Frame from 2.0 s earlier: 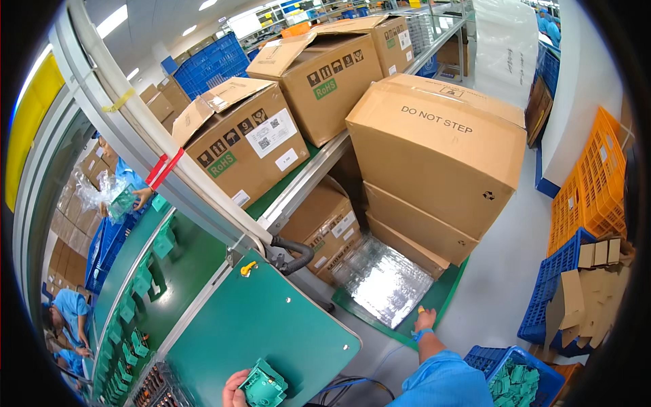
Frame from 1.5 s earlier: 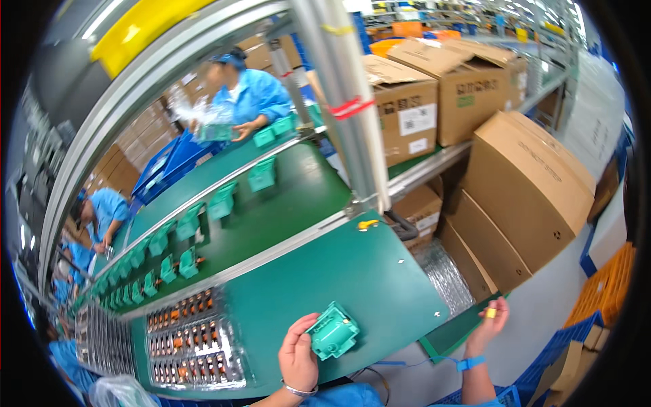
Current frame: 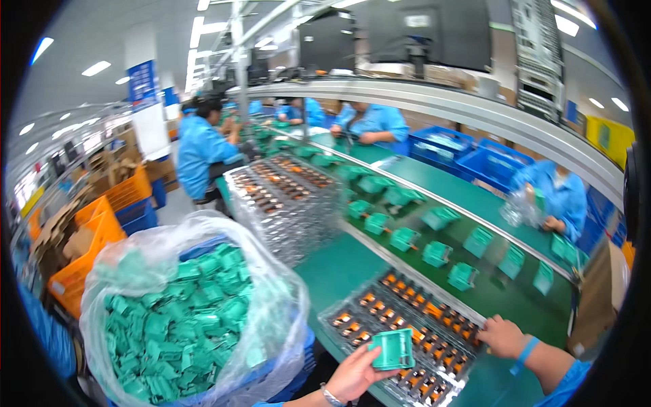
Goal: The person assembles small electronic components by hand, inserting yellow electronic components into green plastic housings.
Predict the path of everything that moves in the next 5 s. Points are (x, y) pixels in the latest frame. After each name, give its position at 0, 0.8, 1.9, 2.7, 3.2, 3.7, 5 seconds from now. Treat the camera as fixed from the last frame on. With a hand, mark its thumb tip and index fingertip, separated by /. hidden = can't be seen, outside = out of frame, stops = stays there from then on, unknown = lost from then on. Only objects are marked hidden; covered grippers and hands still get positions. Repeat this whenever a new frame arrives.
green plastic housing: (393, 349) (392, 322) (416, 325) (429, 335) (464, 323) (478, 277) (465, 266)
black component with orange ribbon: hidden (441, 314) (453, 312) (451, 327) (477, 319) (491, 278) (475, 267)
left hand: (379, 349)/(390, 338) (379, 338)/(368, 328) (397, 342)/(387, 329) (409, 357)/(399, 340) (401, 357)/(396, 333) (331, 366)/(331, 357) (191, 336)/(185, 319)
right hand: (490, 346)/(479, 340) (428, 334)/(437, 320) (435, 330)/(439, 323) (428, 348)/(437, 339) (455, 346)/(455, 338) (478, 286)/(485, 284) (489, 333)/(489, 329)

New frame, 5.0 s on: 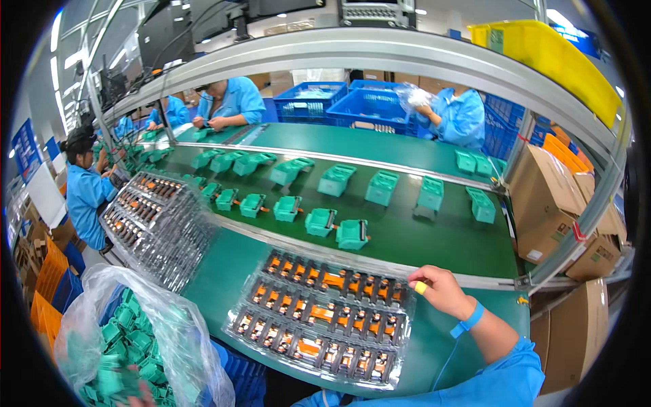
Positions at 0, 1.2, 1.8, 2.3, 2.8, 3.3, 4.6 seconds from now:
green plastic housing: (118, 383) (349, 315) (337, 315) (342, 315) (353, 323) (378, 304) (337, 227)
black component with orange ribbon: (411, 284) (372, 305) (378, 295) (366, 300) (372, 312) (393, 293) (348, 224)
left hand: (135, 393)/(124, 380) (351, 330)/(333, 300) (332, 327)/(326, 318) (346, 334)/(335, 324) (355, 342)/(344, 332) (350, 343)/(325, 316) (124, 404)/(120, 400)
right hand: (415, 285)/(413, 280) (376, 303)/(373, 307) (382, 300)/(382, 292) (369, 313)/(375, 303) (371, 321)/(372, 312) (400, 309)/(400, 301) (390, 287)/(383, 288)

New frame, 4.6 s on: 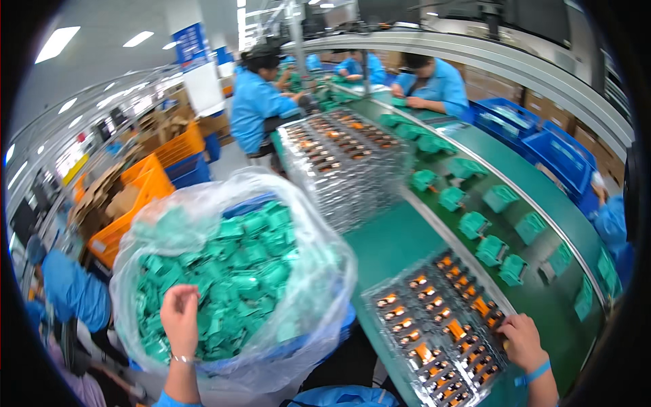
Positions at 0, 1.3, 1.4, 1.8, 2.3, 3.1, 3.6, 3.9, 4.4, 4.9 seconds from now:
green plastic housing: hidden (215, 263) (262, 295) (410, 322) (438, 317) (447, 332) (469, 326) (505, 308) (516, 277) (513, 264)
black component with orange ribbon: (499, 323) (495, 298) (499, 298) (496, 297) (484, 314) (469, 323) (490, 314) (518, 303) (527, 280) (524, 268)
left hand: (195, 297)/(193, 293) (203, 283)/(199, 244) (246, 308)/(245, 262) (409, 311)/(419, 302) (431, 331)/(430, 301) (437, 341)/(442, 314) (434, 342)/(433, 305) (377, 337)/(383, 324) (221, 326)/(216, 313) (191, 287)/(192, 276)
right hand: (508, 335)/(504, 332) (489, 302)/(489, 295) (490, 303)/(490, 296) (484, 306)/(488, 301) (471, 330)/(480, 317) (459, 333)/(461, 325) (480, 333)/(485, 325) (507, 324)/(509, 316) (529, 278)/(529, 279) (540, 278)/(539, 274)

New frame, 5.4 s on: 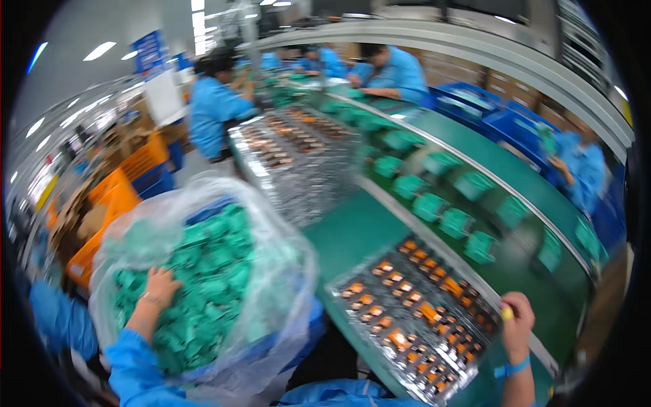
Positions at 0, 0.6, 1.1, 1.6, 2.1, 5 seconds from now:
green plastic housing: hidden (166, 250) (377, 330) (424, 319) (426, 324) (481, 245)
black component with orange ribbon: hidden (469, 353) (467, 355) (484, 316) (451, 315) hidden
left hand: (173, 291)/(178, 290) (151, 249)/(151, 231) (371, 319)/(384, 311) (417, 330)/(416, 306) (424, 344)/(416, 306) unknown
right hand: (504, 306)/(505, 303) (480, 349)/(477, 345) (473, 355)/(469, 350) (479, 327)/(477, 320) (450, 326)/(455, 315) (460, 304)/(459, 298)

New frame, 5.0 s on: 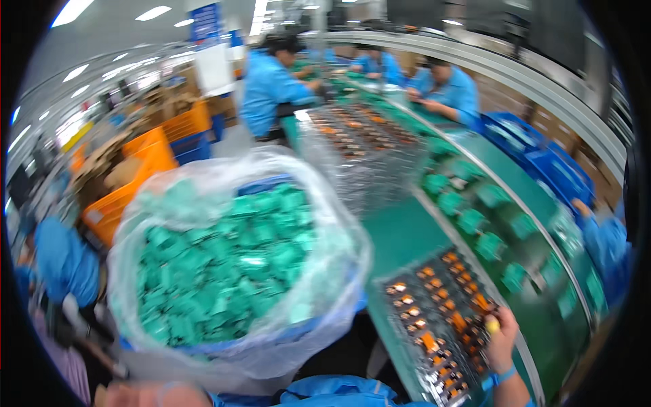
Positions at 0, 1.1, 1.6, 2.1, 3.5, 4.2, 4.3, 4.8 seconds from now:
green plastic housing: hidden hidden hidden (392, 309) (478, 332) (520, 290) (517, 286) (523, 272)
black component with orange ribbon: (488, 317) (480, 314) (494, 310) (497, 317) (489, 331) (528, 294) (525, 291) (531, 276)
right hand: (487, 319)/(487, 313) (478, 317)/(479, 312) (494, 310)/(493, 312) (498, 318)/(498, 317) (467, 343)/(472, 339) (524, 294)/(526, 297) (521, 290)/(522, 294) (497, 327)/(495, 321)

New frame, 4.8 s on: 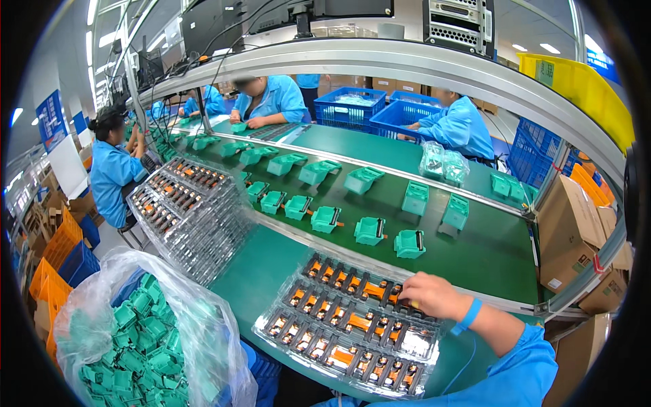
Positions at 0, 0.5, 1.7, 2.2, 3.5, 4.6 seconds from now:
green plastic housing: hidden (146, 390) (350, 322) (358, 324) (428, 245) (407, 245)
black component with orange ribbon: (400, 296) (411, 286) (387, 308) (385, 311) (442, 245) (419, 243)
left hand: outside/(139, 404) (156, 393)/(139, 380) (344, 329)/(338, 326) (354, 334)/(345, 330) (218, 392)/(202, 383) (103, 375)/(100, 369)
right hand: (412, 298)/(404, 295) (408, 294)/(404, 288) (386, 324)/(389, 314) (381, 323)/(385, 316) (444, 246)/(446, 245) (429, 286)/(428, 284)

